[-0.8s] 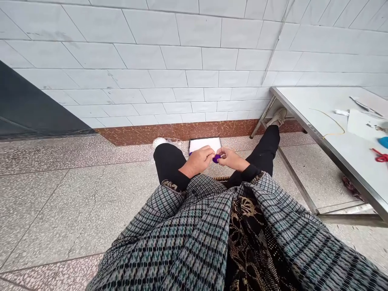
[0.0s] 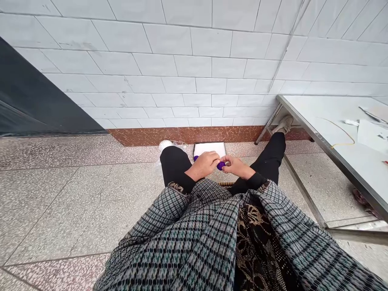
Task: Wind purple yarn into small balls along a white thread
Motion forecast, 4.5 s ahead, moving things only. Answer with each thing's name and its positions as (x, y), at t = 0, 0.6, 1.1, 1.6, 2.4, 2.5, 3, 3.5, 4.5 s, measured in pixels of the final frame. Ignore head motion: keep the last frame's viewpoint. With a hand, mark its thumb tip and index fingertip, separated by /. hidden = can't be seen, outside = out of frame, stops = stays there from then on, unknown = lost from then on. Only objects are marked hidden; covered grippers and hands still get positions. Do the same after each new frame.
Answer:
larger purple yarn ball: (221, 166) (226, 157) (226, 154) (220, 164) (221, 159) (225, 153) (222, 158) stops
left hand: (219, 160)/(218, 165) (223, 165)/(223, 170) (223, 169)/(222, 174) (216, 157)/(217, 160) (216, 157)/(216, 162) (219, 164)/(219, 168) (216, 158)/(216, 162) (220, 158)/(219, 162) (217, 154)/(216, 159)
right hand: (222, 169)/(219, 163) (223, 160)/(227, 156) (223, 155)/(228, 154) (219, 168)/(219, 162) (220, 162)/(223, 157) (223, 156)/(227, 152) (222, 160)/(223, 155) (220, 165)/(220, 161) (221, 165)/(221, 158)

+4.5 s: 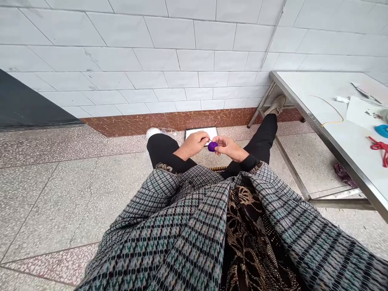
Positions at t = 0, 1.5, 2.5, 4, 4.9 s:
larger purple yarn ball: (213, 146) (214, 152) hidden (212, 148) (219, 132)
left hand: (208, 140)/(207, 145) (212, 145)/(211, 150) (212, 147)/(213, 152) (208, 140)/(209, 145) (213, 148)/(212, 153)

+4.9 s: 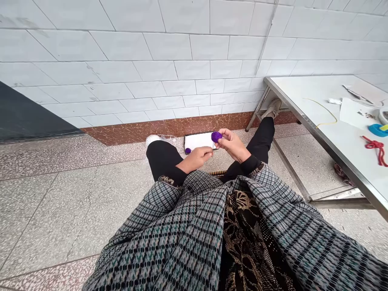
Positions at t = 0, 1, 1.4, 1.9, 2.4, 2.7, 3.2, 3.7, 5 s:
larger purple yarn ball: (216, 137) (212, 142) (205, 161) (208, 159) (209, 148) (206, 157) (209, 153) (211, 146) (210, 146)
smaller purple yarn ball: (188, 151) hidden hidden (199, 149) (200, 149) (204, 149) (204, 148) (201, 149) (188, 151)
left hand: (211, 153)/(211, 158) (209, 151)/(209, 155) (201, 151)/(202, 155) (204, 155)/(205, 159) (207, 157)/(207, 161) (202, 152)/(202, 156) (207, 158)/(207, 162) stops
right hand: (215, 142)/(218, 136) (212, 147)/(213, 141) (208, 162)/(206, 156) (207, 160)/(207, 155) (208, 152)/(210, 148) (207, 160)/(206, 156) (208, 156)/(209, 150) (209, 149)/(211, 145) (208, 149)/(210, 145)

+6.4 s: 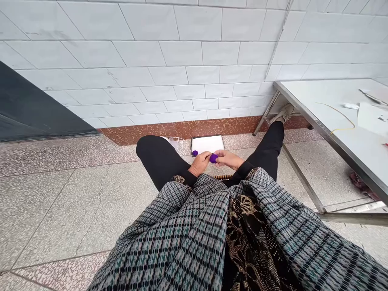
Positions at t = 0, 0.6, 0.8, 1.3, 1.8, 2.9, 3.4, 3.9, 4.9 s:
larger purple yarn ball: (214, 158) (213, 162) (214, 154) (215, 167) (218, 151) (213, 165) (216, 165) (217, 156) (214, 161)
smaller purple yarn ball: (195, 154) (195, 154) (195, 154) (195, 154) (195, 154) (195, 154) (204, 151) stops
left hand: (211, 156)/(211, 160) (210, 155)/(211, 159) (212, 159)/(212, 162) (212, 159)/(212, 163) (215, 163)/(214, 166) (210, 156)/(211, 160) (212, 158)/(213, 161) (214, 161)/(215, 164) (210, 155)/(211, 158)
right hand: (213, 162)/(213, 157) (214, 165)/(213, 159) (214, 157)/(214, 151) (215, 170)/(214, 166) (216, 154)/(219, 150) (214, 168)/(212, 163) (216, 168)/(216, 161) (214, 160)/(216, 155) (214, 164)/(213, 159)

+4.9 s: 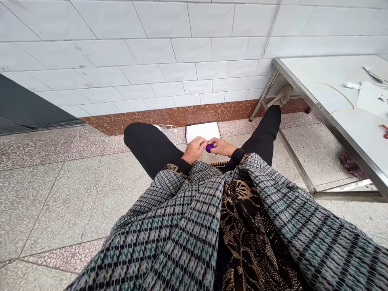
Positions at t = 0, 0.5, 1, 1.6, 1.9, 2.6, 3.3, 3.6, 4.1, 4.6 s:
larger purple yarn ball: (210, 148) (214, 146) (215, 139) (214, 137) (209, 152) (209, 146) (213, 136) (213, 142) (212, 136) (210, 140)
left hand: (205, 142)/(206, 145) (210, 147)/(211, 150) (211, 151)/(211, 154) (211, 151)/(210, 154) (207, 145)/(207, 148) (205, 143)/(205, 147) (206, 144)/(207, 148) (211, 150)/(211, 154) (209, 148)/(208, 152) (206, 145)/(206, 148)
right hand: (210, 151)/(209, 146) (213, 150)/(214, 145) (213, 142)/(216, 138) (213, 139)/(215, 133) (211, 155)/(209, 150) (209, 150)/(209, 145) (212, 139)/(213, 134) (211, 147)/(212, 142) (211, 139)/(212, 135) (209, 143)/(210, 138)

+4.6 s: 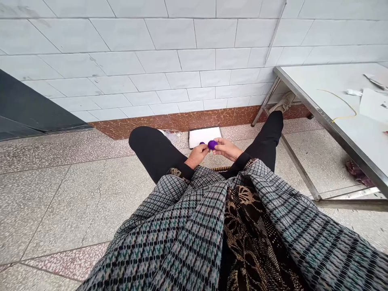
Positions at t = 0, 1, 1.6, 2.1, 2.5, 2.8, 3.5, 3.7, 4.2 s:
larger purple yarn ball: (212, 145) (216, 148) (217, 146) (214, 141) (216, 145) (211, 155) (212, 156) (214, 143) (211, 152)
right hand: (212, 148)/(213, 143) (215, 152)/(217, 147) (215, 149)/(217, 145) (214, 144)/(216, 139) (214, 149)/(215, 143) (212, 159)/(211, 152) (213, 158)/(212, 153) (213, 146)/(214, 142) (213, 156)/(212, 150)

